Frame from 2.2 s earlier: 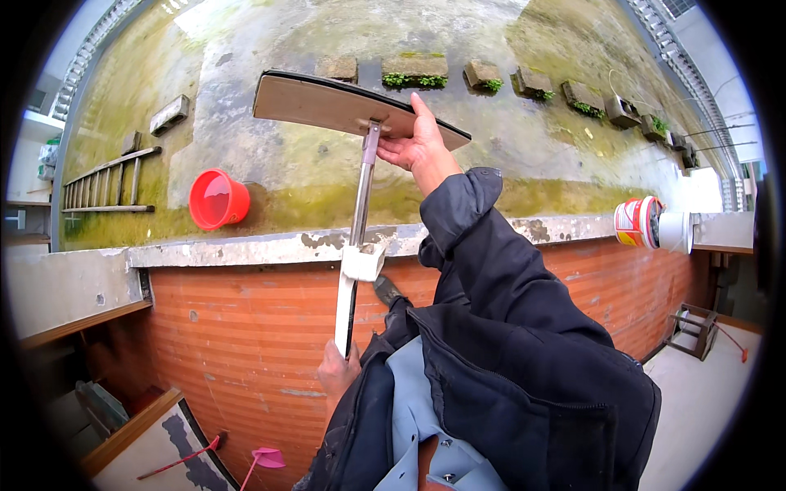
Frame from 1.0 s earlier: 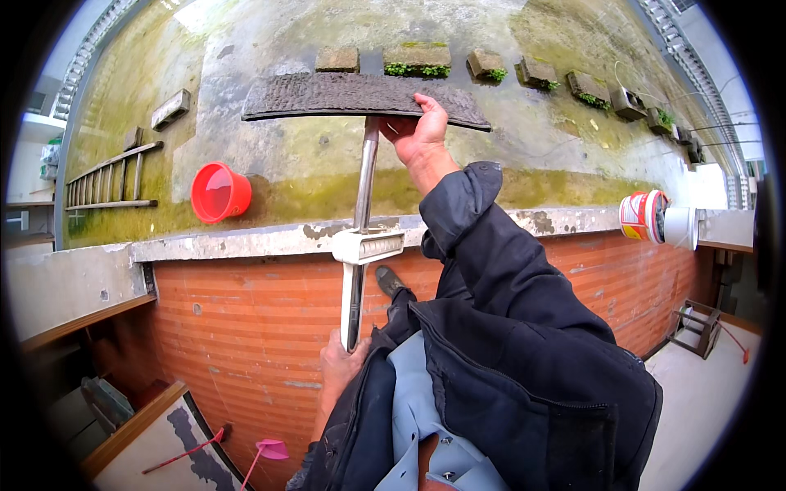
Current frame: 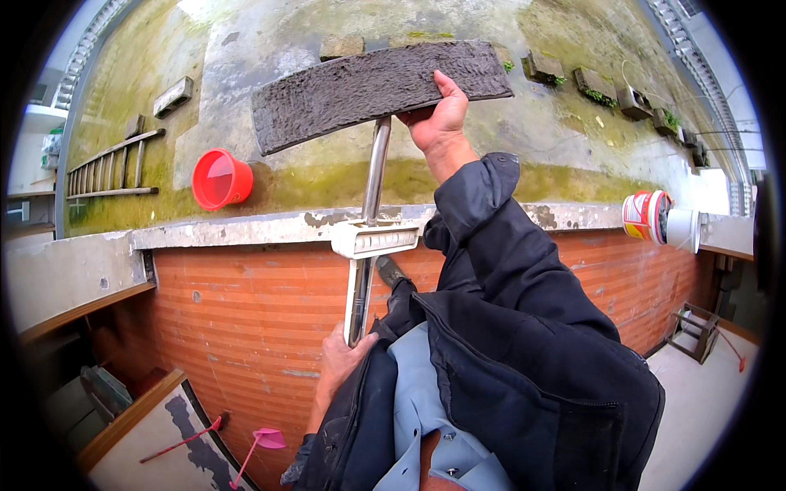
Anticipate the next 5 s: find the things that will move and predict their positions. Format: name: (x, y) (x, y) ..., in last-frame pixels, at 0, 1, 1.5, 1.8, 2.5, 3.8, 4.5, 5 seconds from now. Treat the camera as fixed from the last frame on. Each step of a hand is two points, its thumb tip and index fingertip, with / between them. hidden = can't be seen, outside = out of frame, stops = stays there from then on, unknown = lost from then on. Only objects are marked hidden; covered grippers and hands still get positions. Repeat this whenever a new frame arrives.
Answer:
flat mop with grey pad and white wringer: (370, 218) (358, 263) (354, 252) (371, 204) (388, 220) (383, 228) (379, 230) (381, 238)
left hand: (374, 334)/(355, 336) (360, 351)/(346, 334) (344, 340)/(352, 339) (319, 310)/(350, 339) (347, 330)/(380, 353) (347, 328)/(381, 361) (346, 334)/(380, 366) (347, 343)/(380, 367)
right hand: (439, 72)/(419, 66) (453, 71)/(412, 45) (419, 44)/(384, 44) (416, 45)/(398, 56) (422, 61)/(409, 73) (417, 74)/(397, 91) (427, 74)/(394, 71) (426, 52)/(397, 53)

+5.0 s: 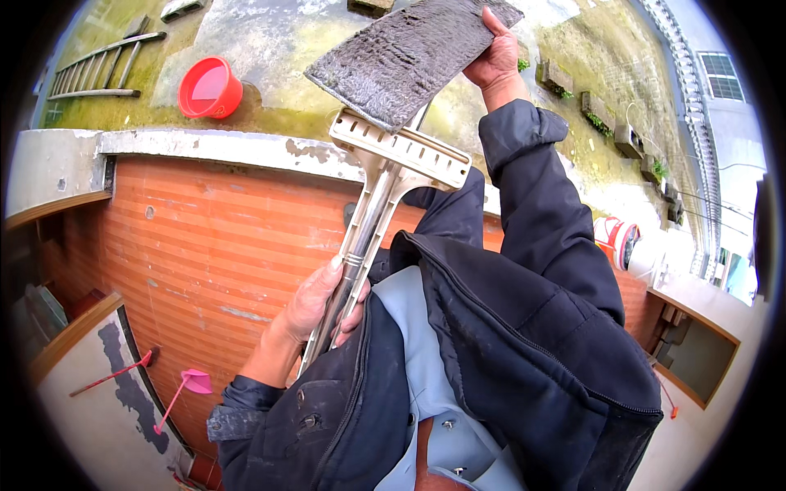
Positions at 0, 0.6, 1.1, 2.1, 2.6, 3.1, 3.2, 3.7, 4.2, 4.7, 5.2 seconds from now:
flat mop with grey pad and white wringer: (399, 149) (395, 139) (395, 138) (415, 119) (412, 120) (414, 123) (414, 122) (412, 129) (420, 139) stops
left hand: (333, 255)/(361, 294) (360, 273)/(357, 290) (330, 252)/(357, 288) (342, 219)/(380, 270) (344, 223)/(377, 273) (344, 226)/(373, 281) (345, 226)/(373, 281) (344, 234)/(370, 292) (354, 246)/(378, 294) (339, 243)/(381, 296) (347, 248)/(369, 290)
right hand: (484, 9)/(456, 1) (466, 4)/(442, 4) (455, 15)/(425, 8) (457, 28)/(434, 25) (456, 26)/(433, 23) (461, 25)/(440, 23) (462, 26)/(440, 22) (470, 30)/(446, 21) (473, 28)/(451, 26) (473, 30)/(452, 30) (463, 29)/(449, 36)

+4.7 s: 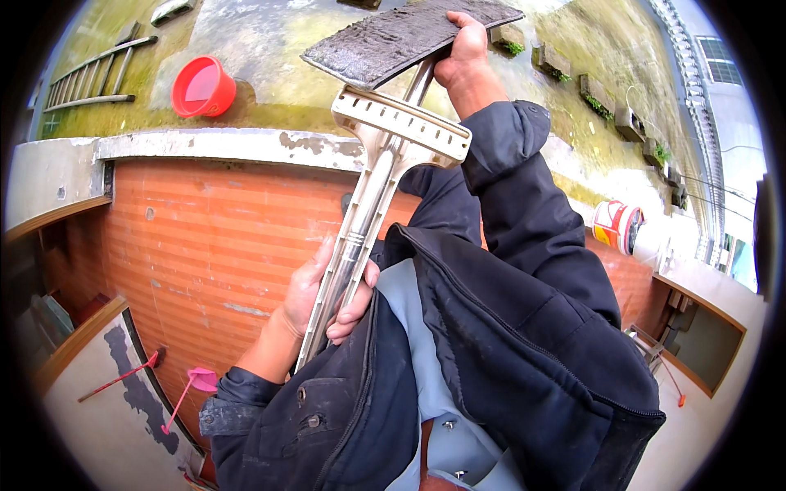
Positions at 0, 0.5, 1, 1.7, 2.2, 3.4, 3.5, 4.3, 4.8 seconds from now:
flat mop with grey pad and white wringer: (400, 124) (402, 124) (395, 127) (390, 134) (390, 140) (415, 130) (402, 131) (383, 126) (380, 120)
left hand: (323, 230)/(368, 283) (330, 234)/(356, 278) (334, 248)/(339, 278) (328, 253)/(338, 282) (329, 259)/(339, 279) (338, 240)/(369, 276) (330, 237)/(365, 276) (320, 240)/(341, 272) (319, 238)/(338, 268)
right hand: (456, 10)/(435, 11) (446, 9)/(432, 18) (433, 8)/(426, 20) (433, 9)/(427, 21) (446, 7)/(440, 18) (472, 19)/(457, 20) (471, 13)/(451, 8) outside/(427, 1) (411, 24)/(412, 13)

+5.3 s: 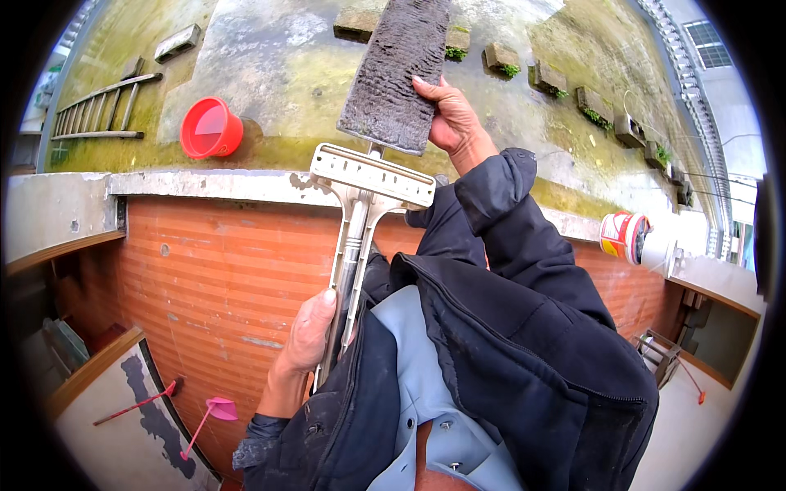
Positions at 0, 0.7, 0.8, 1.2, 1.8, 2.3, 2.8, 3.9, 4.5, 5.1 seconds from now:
flat mop with grey pad and white wringer: (372, 176) (381, 165) (385, 159) (386, 151) (384, 151) (383, 151) (381, 148) (334, 236) (312, 233) (321, 194)
left hand: (327, 289)/(353, 312) (333, 275)/(364, 300) (336, 268)/(369, 294) (345, 256)/(380, 281) (339, 259)/(372, 288) (336, 262)/(372, 288) (333, 259)/(373, 284) (305, 325)/(337, 323) (300, 317)/(332, 321) (295, 283)/(334, 307)
right hand: (416, 78)/(410, 65) (416, 82)/(407, 74) (417, 81)/(406, 76) (410, 85)/(402, 83) (405, 79)/(397, 78) (405, 77)/(397, 75) (404, 71)/(397, 71) (399, 86)/(388, 45) (345, 78)/(349, 35) (360, 47)/(364, 15)

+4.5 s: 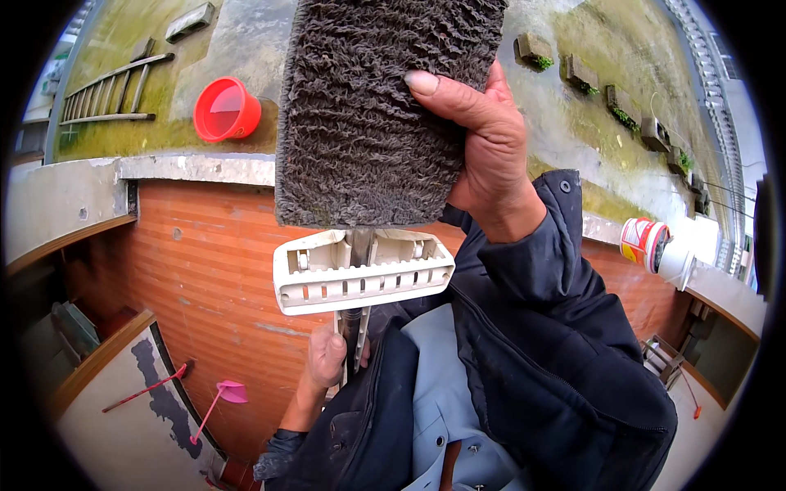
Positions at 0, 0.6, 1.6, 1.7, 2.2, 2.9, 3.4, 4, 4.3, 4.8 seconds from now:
flat mop with grey pad and white wringer: (362, 264) (373, 216) (404, 169) (402, 171) (396, 207) (402, 281) (413, 245) (409, 248) (408, 254) (410, 257)
left hand: (337, 340)/(366, 336) (334, 306)/(371, 325) (353, 289)/(386, 329) (351, 291)/(385, 330) (348, 314)/(374, 339) (363, 360)/(358, 324) (384, 346)/(361, 322) (376, 345)/(375, 324) (367, 340)/(383, 319) (364, 330)/(394, 338)
right hand: (427, 85)/(425, 23) (433, 40)/outside (440, 64)/(432, 59) (438, 66)/(429, 60) (447, 77)/(443, 58) (519, 91)/(465, 39) (525, 59)/(456, 16) (527, 66)/(465, 30) (530, 71)/(471, 33) (527, 65)/(483, 29)

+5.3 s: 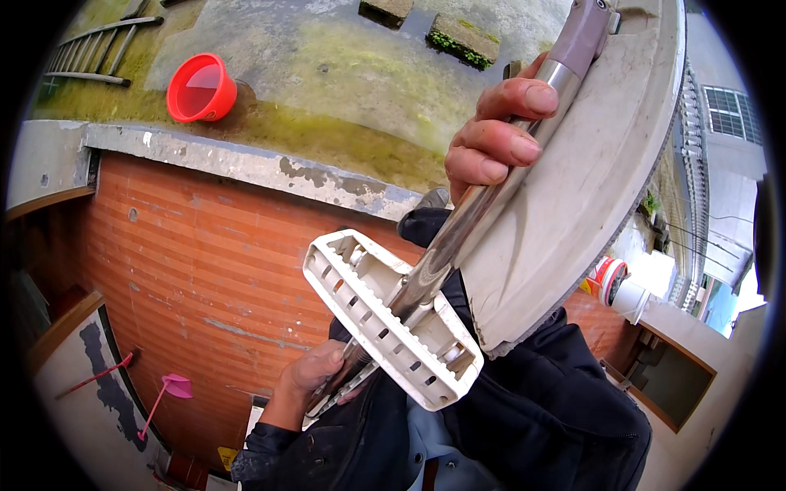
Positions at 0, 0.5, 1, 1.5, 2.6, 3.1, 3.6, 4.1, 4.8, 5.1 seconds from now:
flat mop with grey pad and white wringer: (407, 304) (404, 300) (400, 293) (410, 291) (408, 270) (405, 271) (391, 266) (382, 273) (387, 275) (393, 283)
left hand: (335, 355)/(363, 375) (336, 349)/(368, 363) (339, 345)/(372, 361) (341, 343)/(372, 366) (347, 353)/(352, 354) (348, 352)/(354, 331) (338, 349)/(351, 340) (354, 348)/(365, 355) (359, 342)/(370, 329) (358, 342)/(375, 321)
right hand: (564, 106)/(544, 51) (555, 95)/(545, 49) (545, 91)/(532, 47) (550, 95)/(538, 55) (551, 144)/(477, 75) (544, 142)/(468, 70) (504, 123)/(442, 84) (473, 124)/(422, 77) (485, 135)/(436, 96) (487, 143)/(435, 93)

